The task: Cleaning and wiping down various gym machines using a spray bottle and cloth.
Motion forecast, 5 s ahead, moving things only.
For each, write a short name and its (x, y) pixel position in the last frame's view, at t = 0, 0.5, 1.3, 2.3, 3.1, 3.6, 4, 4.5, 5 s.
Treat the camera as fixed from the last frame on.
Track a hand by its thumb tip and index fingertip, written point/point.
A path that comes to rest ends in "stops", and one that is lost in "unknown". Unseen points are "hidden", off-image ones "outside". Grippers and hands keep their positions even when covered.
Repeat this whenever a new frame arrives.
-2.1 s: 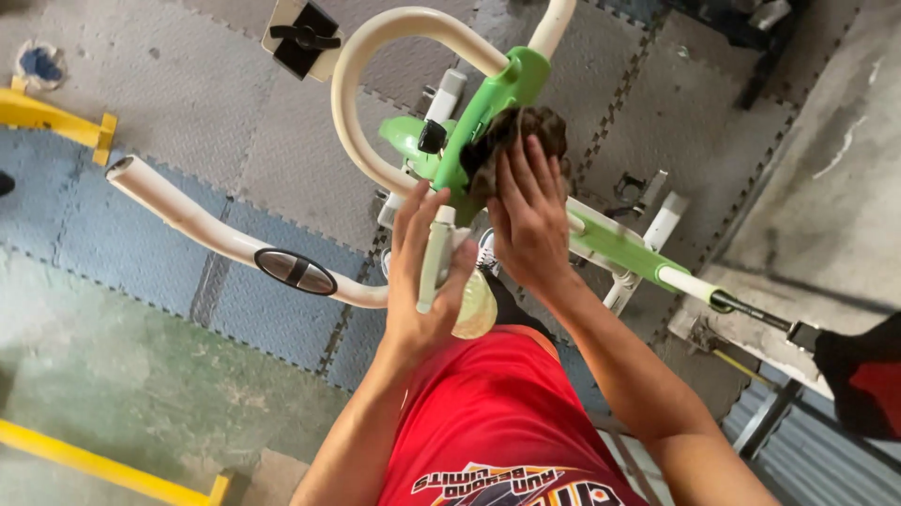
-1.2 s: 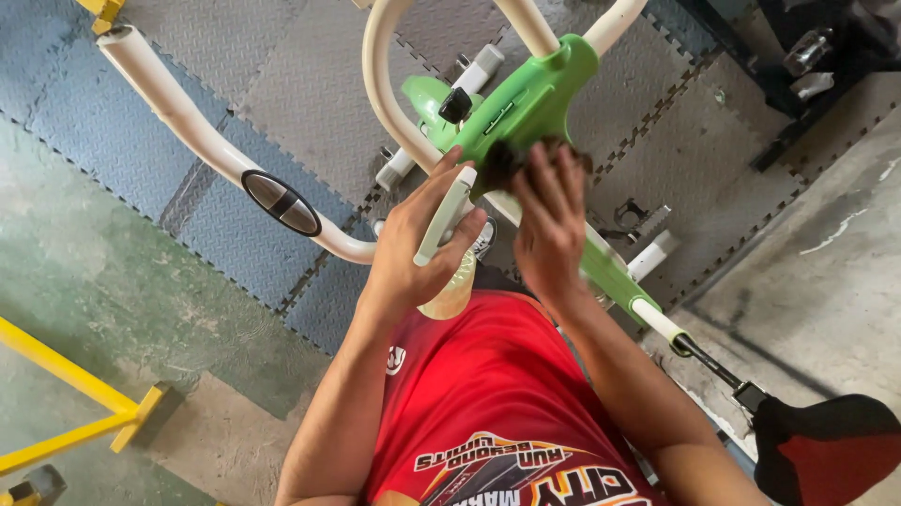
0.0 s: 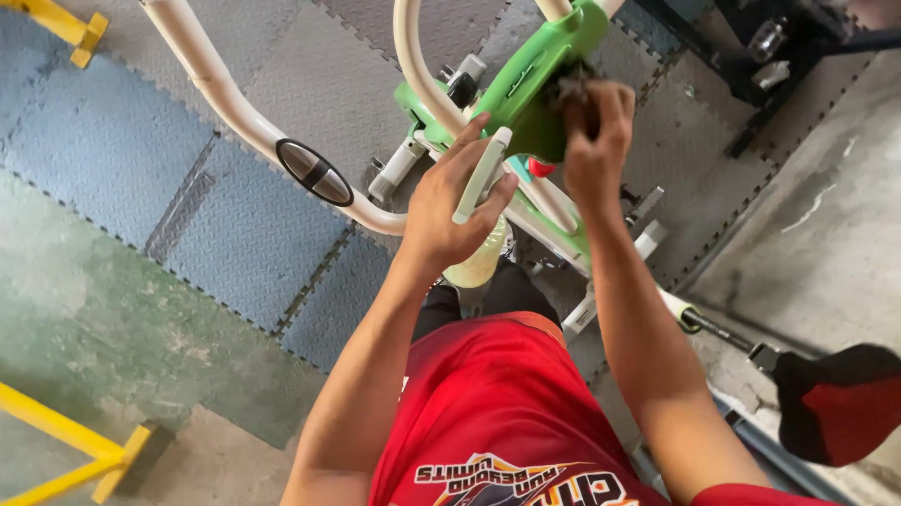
translucent pale green spray bottle: (477, 231) (504, 235) (496, 277) (502, 278) (499, 269) stops
dark olive cleaning cloth: (574, 90) (553, 115) (523, 156) (583, 33) (518, 54) (500, 72) (459, 130) outside (415, 80)
left hand: (511, 180)/(503, 154) (507, 186)/(489, 147) (492, 227)/(470, 174) (498, 225)/(471, 177) (499, 220)/(472, 178) (496, 214)/(473, 179) (497, 216)/(475, 179) (493, 208)/(465, 174) (498, 212)/(476, 183)
right hand: (573, 106)/(581, 92) (551, 145)/(542, 137) (534, 183)/(514, 182) (586, 39)/(591, 27) (538, 60)/(537, 56) (507, 106)/(490, 99) (478, 112)/(469, 117) outside (440, 113)/(423, 119)

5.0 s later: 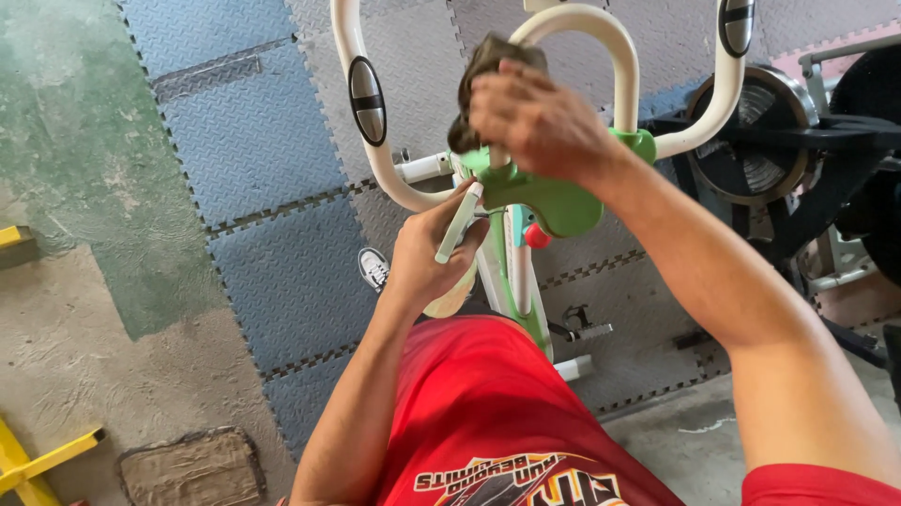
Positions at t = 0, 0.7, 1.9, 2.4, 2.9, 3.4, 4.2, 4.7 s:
translucent pale green spray bottle: (452, 274) (448, 273) (433, 272) (432, 275) (438, 277) (438, 277) (319, 164) (305, 167)
dark olive cleaning cloth: (489, 84) (622, 104) (497, 50) (477, 46) (479, 129) (543, 131) outside outside
left hand: (482, 227)/(480, 193) (478, 228)/(476, 193) (470, 226)/(478, 189) (472, 230)/(472, 180) (472, 234)/(476, 186) (479, 231)/(474, 183) (329, 103)/(316, 44) (335, 115)/(343, 50)
right hand: (489, 124)/(474, 118) (615, 103)/(638, 98) (501, 71)/(503, 51) (499, 68)/(478, 52) (491, 156)/(478, 138) (571, 145)/(556, 135) outside outside

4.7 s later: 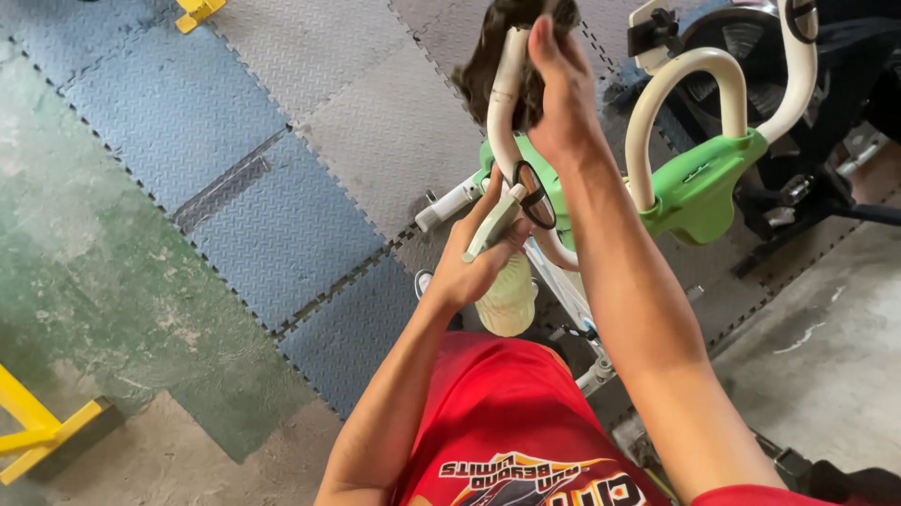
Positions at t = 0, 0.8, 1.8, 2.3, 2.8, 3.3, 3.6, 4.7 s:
translucent pale green spray bottle: (504, 277) (464, 275) (508, 294) (508, 309) (504, 312) (537, 308) (553, 314) (552, 312)
dark olive cleaning cloth: (501, 59) (486, 132) (560, 151) (564, 239) (541, 205) (580, 262) (558, 256) (578, 280)
left hand: (526, 225)/(496, 163) (476, 252)/(469, 186) (507, 272)/(494, 206) (505, 281)/(484, 230) (493, 286)/(467, 239) (533, 279)/(508, 224) (550, 282)/(538, 224) (562, 281)/(527, 214)
right hand: (547, 26)/(524, 30) (487, 176)/(462, 125) (581, 156)/(571, 130) (568, 290)/(564, 283) (531, 261)/(536, 250) (597, 279)/(596, 264) (560, 270)/(567, 242) (553, 256)/(581, 262)

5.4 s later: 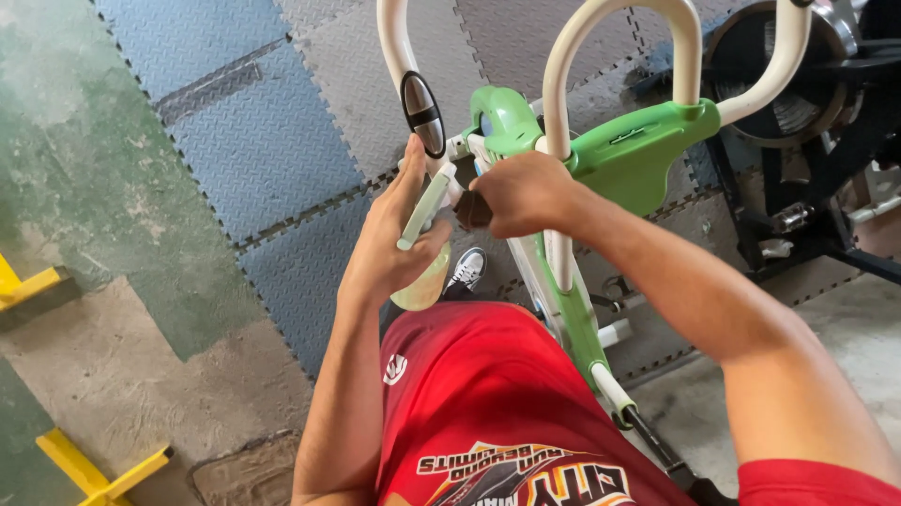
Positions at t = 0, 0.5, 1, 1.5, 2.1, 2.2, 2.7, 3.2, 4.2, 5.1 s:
translucent pale green spray bottle: (422, 257) (374, 248) (460, 223) (513, 225) (519, 227) (522, 227) (578, 183) (602, 143) (602, 145) (690, 170)
dark olive cleaning cloth: (473, 208) (477, 210) (619, 113) (534, 105) (530, 86) (540, 107) (609, 17) (621, 11) (656, 40) (710, 109)
left hand: (439, 225)/(413, 136) (402, 221)/(429, 130) (484, 190)/(474, 93) (509, 184)/(466, 118) (514, 192)/(472, 113) (516, 192)/(476, 112) (592, 126)/(537, 24) (620, 63)/outside (605, 74)/outside (719, 115)/(708, 55)
right hand: (504, 220)/(495, 208) (492, 198)/(491, 190) (603, 128)/(630, 98) (507, 101)/(505, 100) (513, 99)/(554, 75) (527, 108)/(548, 78) (636, 41)/outside (602, 34)/(611, 7) (641, 57)/(628, 55) (708, 118)/(708, 96)

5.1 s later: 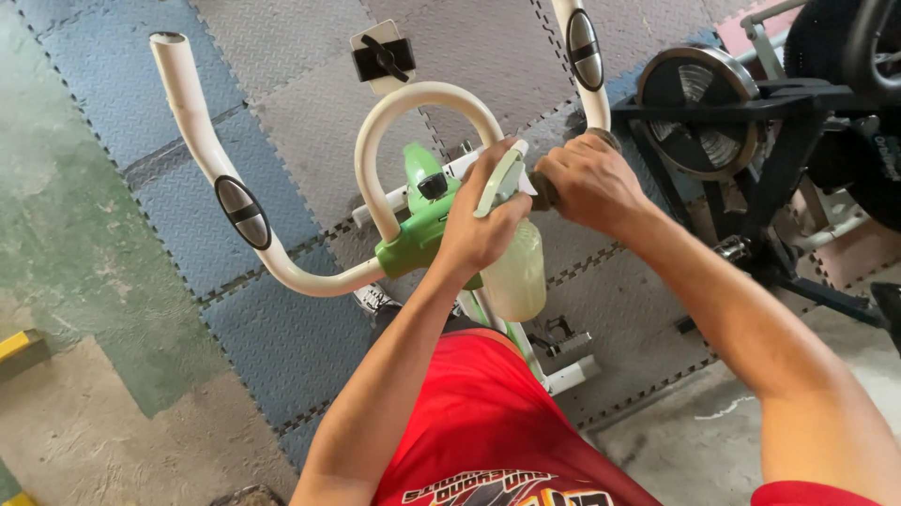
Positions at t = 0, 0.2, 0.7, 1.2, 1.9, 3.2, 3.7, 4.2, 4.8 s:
translucent pale green spray bottle: (510, 249) (507, 253) (510, 249) (567, 244) (558, 231) (526, 192) (524, 189) (523, 193) (518, 194)
dark olive cleaning cloth: (549, 183) (539, 182) (591, 152) (624, 115) (606, 107) outside outside outside outside
left hand: (522, 200)/(513, 144) (522, 200)/(511, 141) (520, 195)/(512, 143) (591, 199)/(555, 107) (575, 178)/(549, 122) (526, 132)/(492, 56) (531, 129)/(499, 54) (521, 131)/(490, 54) (520, 131)/(493, 52)
right hand: (550, 190)/(544, 171) (552, 203)/(549, 190) (535, 191)/(542, 173) (617, 133)/(654, 87) (614, 83)/(572, 92) outside outside outside outside

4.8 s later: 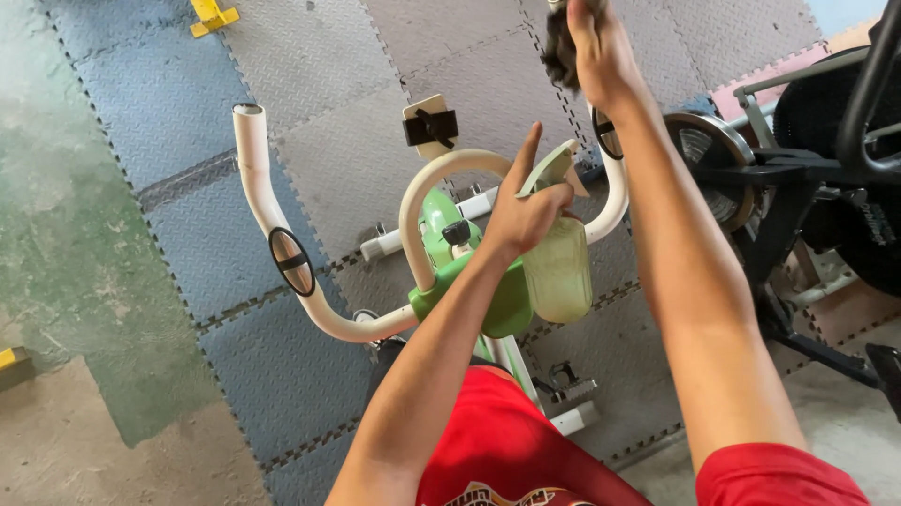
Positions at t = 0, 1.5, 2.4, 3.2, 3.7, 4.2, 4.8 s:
translucent pale green spray bottle: (555, 249) (556, 249) (462, 336) (316, 352) (259, 323) (207, 322) (170, 201)
dark olive cleaning cloth: (562, 48) (620, 207) (605, 202) (417, 286) (263, 153) (232, 167) (227, 35)
left hand: (562, 193)/(537, 120) (560, 198)/(552, 141) (470, 300)/(465, 225) (311, 315)/(306, 246) (250, 282)/(258, 215) (213, 287)/(259, 227) (179, 175)/(188, 139)
right hand: (581, 3)/(565, 14) (618, 191)/(612, 190) (624, 185)/(637, 174) (419, 264)/(421, 231) (225, 142)/(263, 132) (194, 173)/(223, 165) outside/(214, 4)

